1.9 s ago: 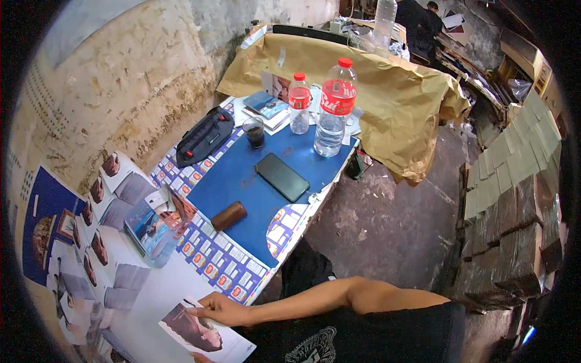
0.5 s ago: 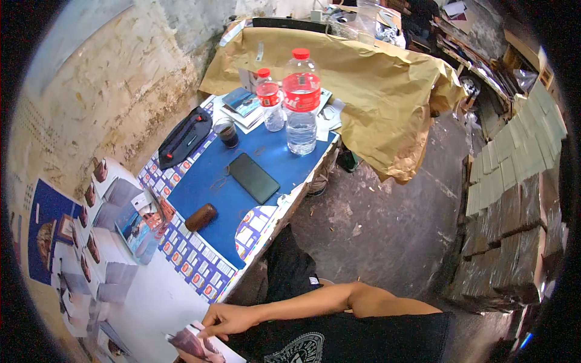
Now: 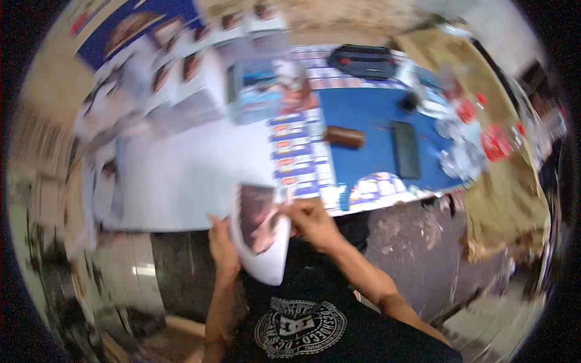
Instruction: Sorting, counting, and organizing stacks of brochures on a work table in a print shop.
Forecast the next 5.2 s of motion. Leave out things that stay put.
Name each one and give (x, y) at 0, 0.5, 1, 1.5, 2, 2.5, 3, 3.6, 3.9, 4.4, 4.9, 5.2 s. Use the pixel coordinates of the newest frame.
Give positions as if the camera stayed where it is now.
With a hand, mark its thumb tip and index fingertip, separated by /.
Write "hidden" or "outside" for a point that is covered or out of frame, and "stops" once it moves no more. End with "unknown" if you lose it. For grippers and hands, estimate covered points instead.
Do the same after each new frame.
folded brochure with portrait cover: (261, 231) (251, 202) (147, 168) (172, 159) (169, 167) stops
folded brochure with portrait cover: (268, 86) (268, 86) (268, 86) (268, 86) (268, 86) (267, 84) (274, 158) (284, 187) (277, 181) stops
left hand: (211, 214)/(228, 215) (231, 220)/(229, 215) (157, 187)/(151, 185) (184, 166)/(176, 164) (222, 121)/(216, 106) (248, 111)/(249, 91) (253, 195)/(253, 186) (251, 198)/(234, 183) (262, 202)/(247, 186) (261, 200)/(250, 185) (260, 201)/(250, 187) (257, 197)/(249, 182)
right hand: (280, 206)/(274, 216) (273, 176)/(273, 191) (317, 168)/(314, 167) (315, 168)/(313, 168) (314, 165)/(313, 166) (291, 171)/(291, 171) (305, 166)/(306, 153) (320, 184)/(320, 162) (291, 207)/(295, 170) (282, 187)/(285, 160) (277, 187)/(274, 162) (275, 185)/(271, 158)

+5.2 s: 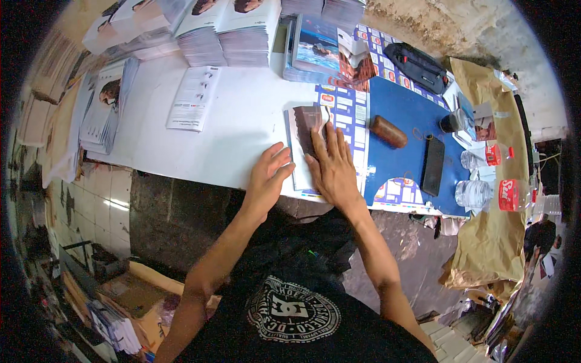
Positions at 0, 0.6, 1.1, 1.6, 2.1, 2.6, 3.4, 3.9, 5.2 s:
folded brochure with portrait cover: (310, 149) (308, 150) (308, 150) (307, 150) (307, 150) (312, 146) (313, 149) (311, 148) (299, 159)
brown cylindrical pressing block: (389, 132) (389, 132) (389, 132) (389, 132) (389, 132) (368, 137) (330, 103) (343, 191) (377, 123)
left hand: (291, 163)/(281, 143) (290, 164)/(281, 145) (290, 164)/(282, 145) (298, 163)/(296, 134) (298, 169)/(299, 141) (299, 169)/(305, 141) (301, 165)/(305, 139) (300, 165)/(306, 136) (307, 206)/(313, 199)

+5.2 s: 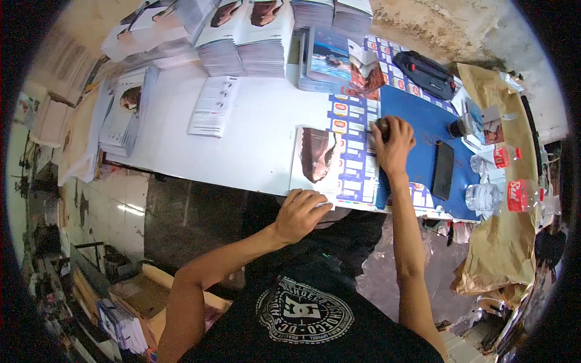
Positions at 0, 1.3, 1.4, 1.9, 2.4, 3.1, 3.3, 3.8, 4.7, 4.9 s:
folded brochure with portrait cover: (213, 106) (213, 106) (213, 106) (213, 106) (198, 105) (183, 103) (222, 118) (223, 100) stops
folded brochure with portrait cover: (315, 164) (194, 109) (200, 116) (209, 109) (211, 104) (188, 103) hidden hidden hidden hidden
left hand: (322, 210)/(328, 202) (166, 130)/(166, 129) (177, 134)/(176, 136) (180, 131)/(184, 133) (184, 123)/(191, 133) (190, 121)/(187, 117) (222, 149)/(227, 142) (226, 134)/(219, 113) (317, 104)/(319, 91) (316, 78)/(319, 67)

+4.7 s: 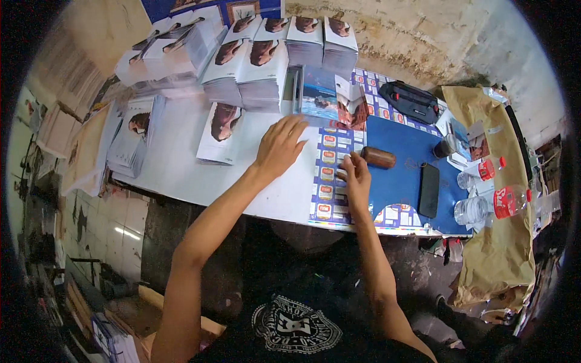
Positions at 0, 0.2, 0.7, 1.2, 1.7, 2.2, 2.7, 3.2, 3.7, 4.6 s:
folded brochure with portrait cover: (332, 97) (329, 97) (313, 185) (307, 186) stops
left hand: (305, 139)/(307, 127) (304, 115)/(307, 104) (288, 213)/(279, 189) (283, 187)/(278, 175) stops
right hand: (347, 159)/(348, 153) (337, 165)/(341, 158) (340, 190)/(348, 178) (320, 187)/(325, 169) (310, 185)/(316, 159) (301, 191)/(310, 164) (299, 192)/(308, 165) (298, 192)/(305, 166) (298, 193)/(304, 166) (357, 154)/(371, 147)

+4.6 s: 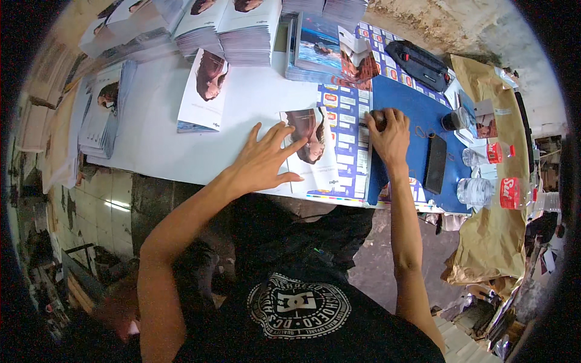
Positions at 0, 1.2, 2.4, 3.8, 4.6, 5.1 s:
folded brochure with portrait cover: (309, 148) (310, 150) (244, 103) (207, 92) stops
folded brochure with portrait cover: (335, 47) (335, 47) (335, 47) (310, 154) (300, 148) (301, 147)
brown cylindrical pressing block: (385, 120) (340, 196) (401, 143) (407, 141) stops
left hand: (298, 178)/(304, 137) (299, 175)/(298, 128) (214, 149)/(213, 148) (282, 176)/(269, 153) (277, 159)/(272, 144) (278, 161)/(274, 142)
right hand: (365, 117)/(381, 110) (328, 200)/(338, 183) (388, 135)/(404, 131) (361, 156)/(355, 157) (300, 161)/(314, 128) (297, 161)/(308, 132)

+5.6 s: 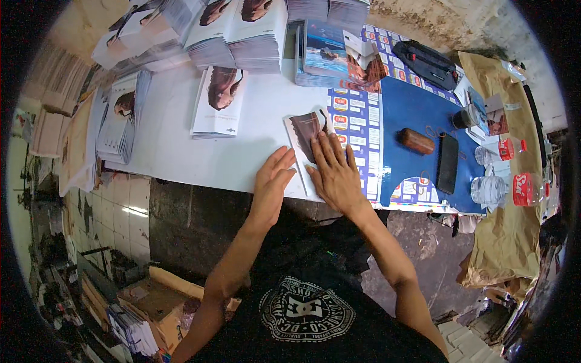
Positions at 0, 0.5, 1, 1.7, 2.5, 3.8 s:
brown cylindrical pressing block: (417, 141) (417, 141) (417, 141) (393, 143) (334, 121) (386, 135)
left hand: (292, 167)/(286, 146) (294, 167)/(287, 145) (303, 163)/(304, 142) (308, 170)/(308, 144) (307, 172)/(304, 143) (306, 199)/(307, 196)
right hand: (311, 164)/(317, 135) (310, 165)/(315, 136) (310, 166)/(315, 137) (379, 145)/(392, 132) (316, 132)/(324, 115) (368, 136)/(383, 125)

